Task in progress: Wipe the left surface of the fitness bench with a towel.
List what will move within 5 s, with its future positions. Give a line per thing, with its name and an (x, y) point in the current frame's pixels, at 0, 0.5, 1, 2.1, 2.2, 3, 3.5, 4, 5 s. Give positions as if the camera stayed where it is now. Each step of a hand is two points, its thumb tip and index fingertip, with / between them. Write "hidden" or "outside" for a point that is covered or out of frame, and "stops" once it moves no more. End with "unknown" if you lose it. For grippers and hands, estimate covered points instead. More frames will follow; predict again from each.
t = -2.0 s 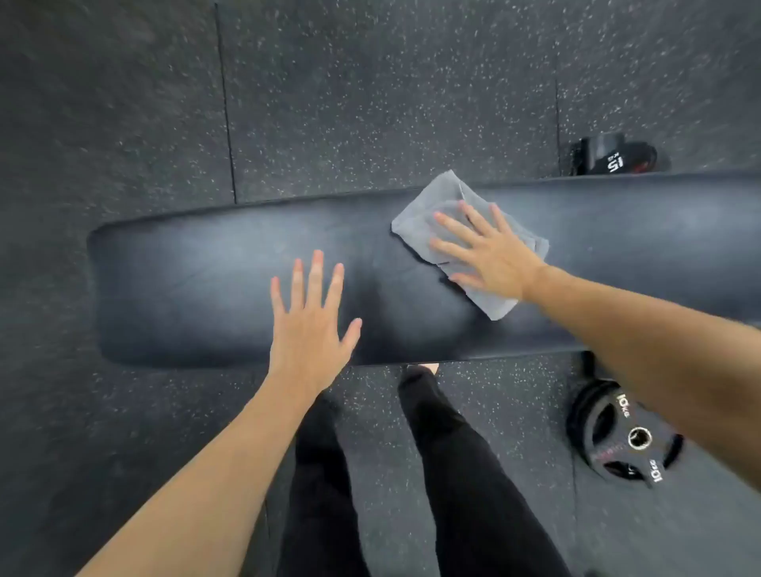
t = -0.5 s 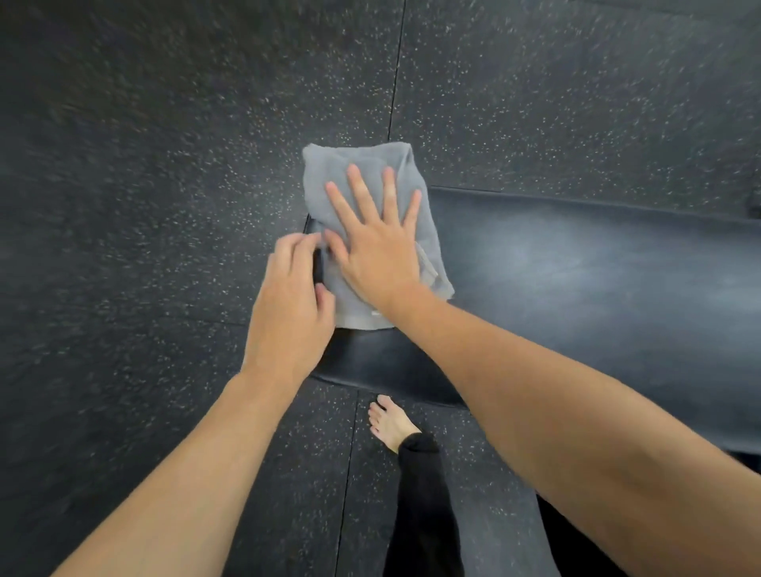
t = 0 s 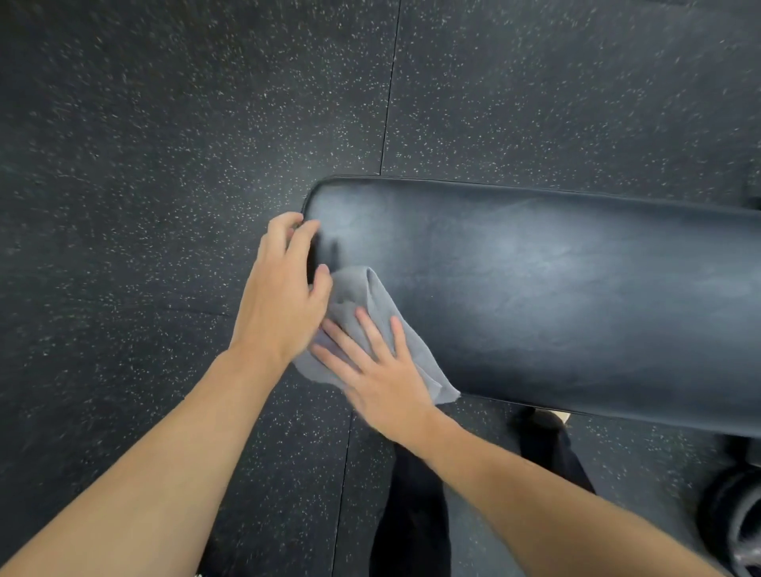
gray towel: (369, 337) (518, 317) (569, 230) outside outside outside outside outside outside
left hand: (321, 264)/(316, 222) (430, 364)/(405, 235) (433, 372)/(411, 235) (676, 383)/(662, 252) (676, 381)/(665, 250) (692, 392)/(679, 254) (680, 392)/(696, 257) outside outside
right hand: (346, 379)/(325, 337) (484, 310)/(496, 268) (555, 211)/(556, 183) (739, 373)/(749, 338) (729, 350)/(743, 316) (760, 305)/outside outside outside outside

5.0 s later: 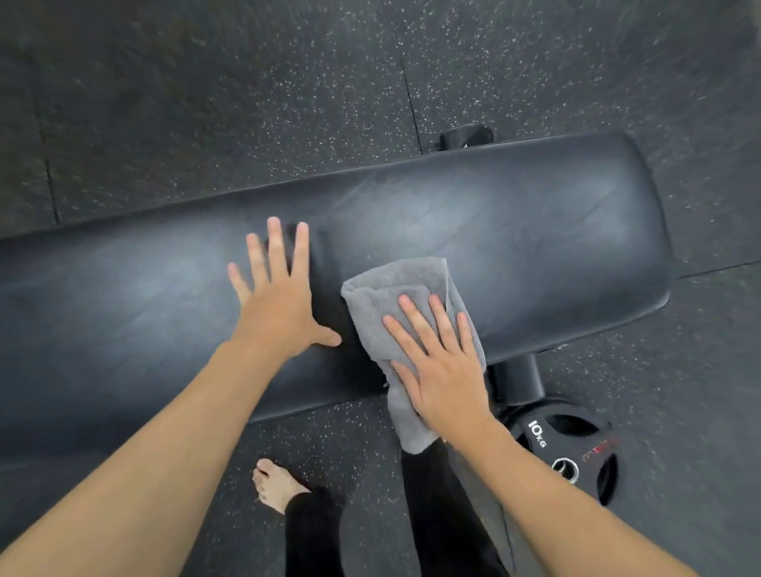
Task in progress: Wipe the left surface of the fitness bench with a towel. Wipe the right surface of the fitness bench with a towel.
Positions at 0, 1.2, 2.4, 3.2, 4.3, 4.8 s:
gray towel: (416, 343) (572, 192) (615, 290) (517, 178) (437, 184) (220, 236)
left hand: (348, 344)/(299, 224) (452, 318)/(407, 182) (451, 315)/(404, 180) (272, 240)/(252, 208) (253, 249)/(243, 212) outside
right hand: (397, 357)/(394, 314) (548, 179)/(553, 146) (595, 284)/(601, 253) (482, 131)/(488, 147) (412, 145)/(420, 168) (177, 221)/(192, 196)

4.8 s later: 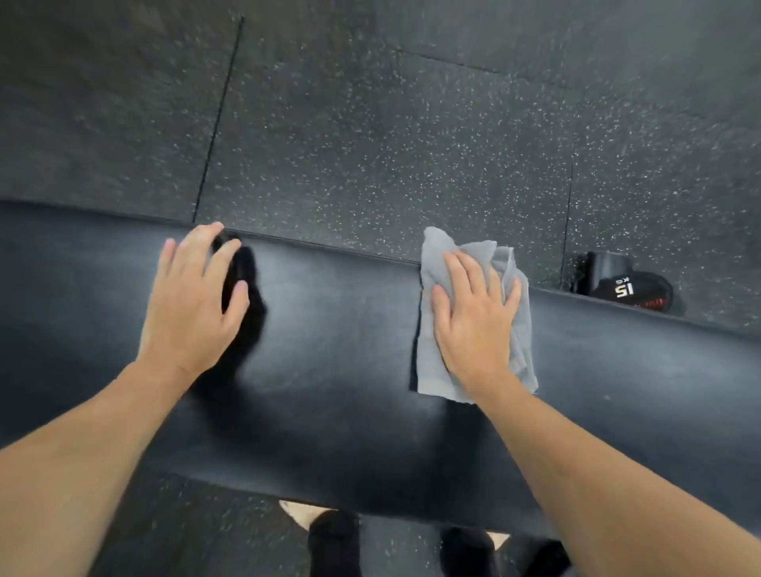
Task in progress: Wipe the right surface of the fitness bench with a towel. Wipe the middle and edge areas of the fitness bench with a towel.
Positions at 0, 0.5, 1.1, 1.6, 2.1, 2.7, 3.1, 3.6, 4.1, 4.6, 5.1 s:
gray towel: (473, 318) (365, 292) (378, 289) (258, 307) (143, 258) outside outside outside (191, 436) (235, 427) (451, 478)
left hand: (237, 285)/(227, 249) (211, 295)/(220, 249) (205, 297)/(211, 247) (94, 285)/(102, 240) outside outside outside outside (18, 342)/(44, 329) (229, 392)/(217, 337) (319, 524)/(333, 383)
right hand: (443, 289)/(449, 263) (334, 244)/(346, 260) (351, 256)/(361, 247) (219, 303)/(244, 257) (123, 202)/(138, 231) outside outside outside (156, 472)/(168, 428) (208, 467)/(183, 417) (401, 513)/(446, 458)

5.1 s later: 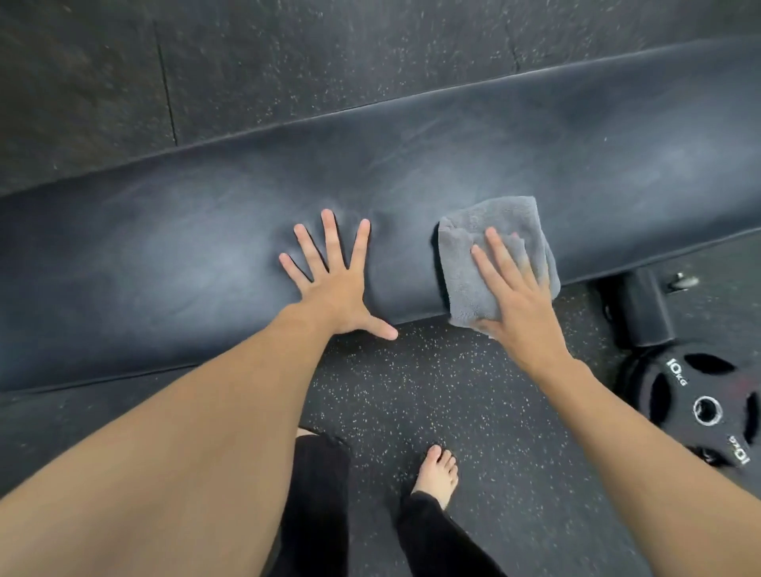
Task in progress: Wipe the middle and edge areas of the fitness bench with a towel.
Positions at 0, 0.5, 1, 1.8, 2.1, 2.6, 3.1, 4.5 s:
gray towel: (496, 262) (540, 283) (576, 273) (642, 243) (740, 183) (735, 182) (586, 298) outside
left hand: (401, 337)/(362, 221) (511, 242)/(468, 161) (519, 266)/(483, 151) (535, 270)/(483, 152) (540, 267)/(485, 146) (731, 136)/(646, 78) (728, 165)/(639, 79) (718, 168)/(627, 81)
right hand: (468, 319)/(483, 243) (542, 270)/(589, 276) (599, 255)/(624, 265) (633, 220)/(695, 217) (741, 149)/outside (734, 160)/outside (625, 306)/(637, 319) (738, 72)/(740, 46)

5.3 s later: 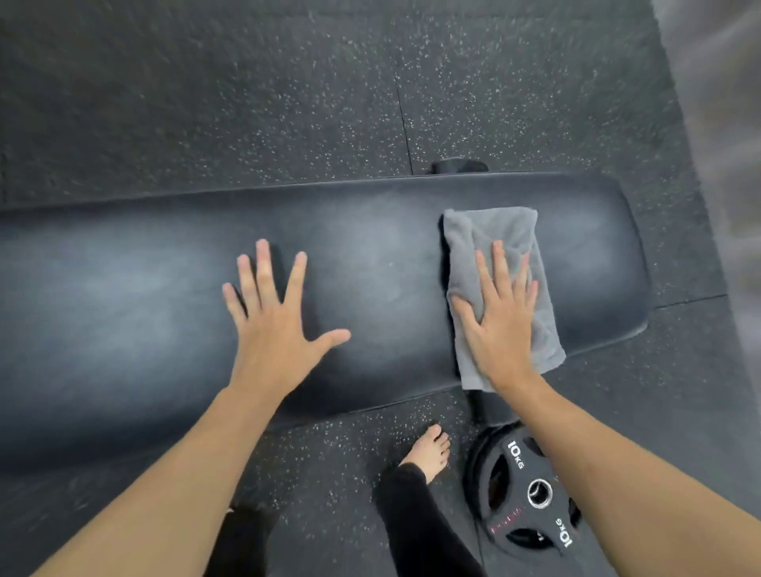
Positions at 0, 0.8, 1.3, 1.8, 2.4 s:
gray towel: (499, 297) (214, 413) outside outside (274, 280)
left hand: (352, 331)/(298, 257) (136, 354)/(97, 285) outside outside outside
right hand: (456, 293)/(480, 252) (234, 444)/(144, 450) outside outside (249, 276)/(268, 229)

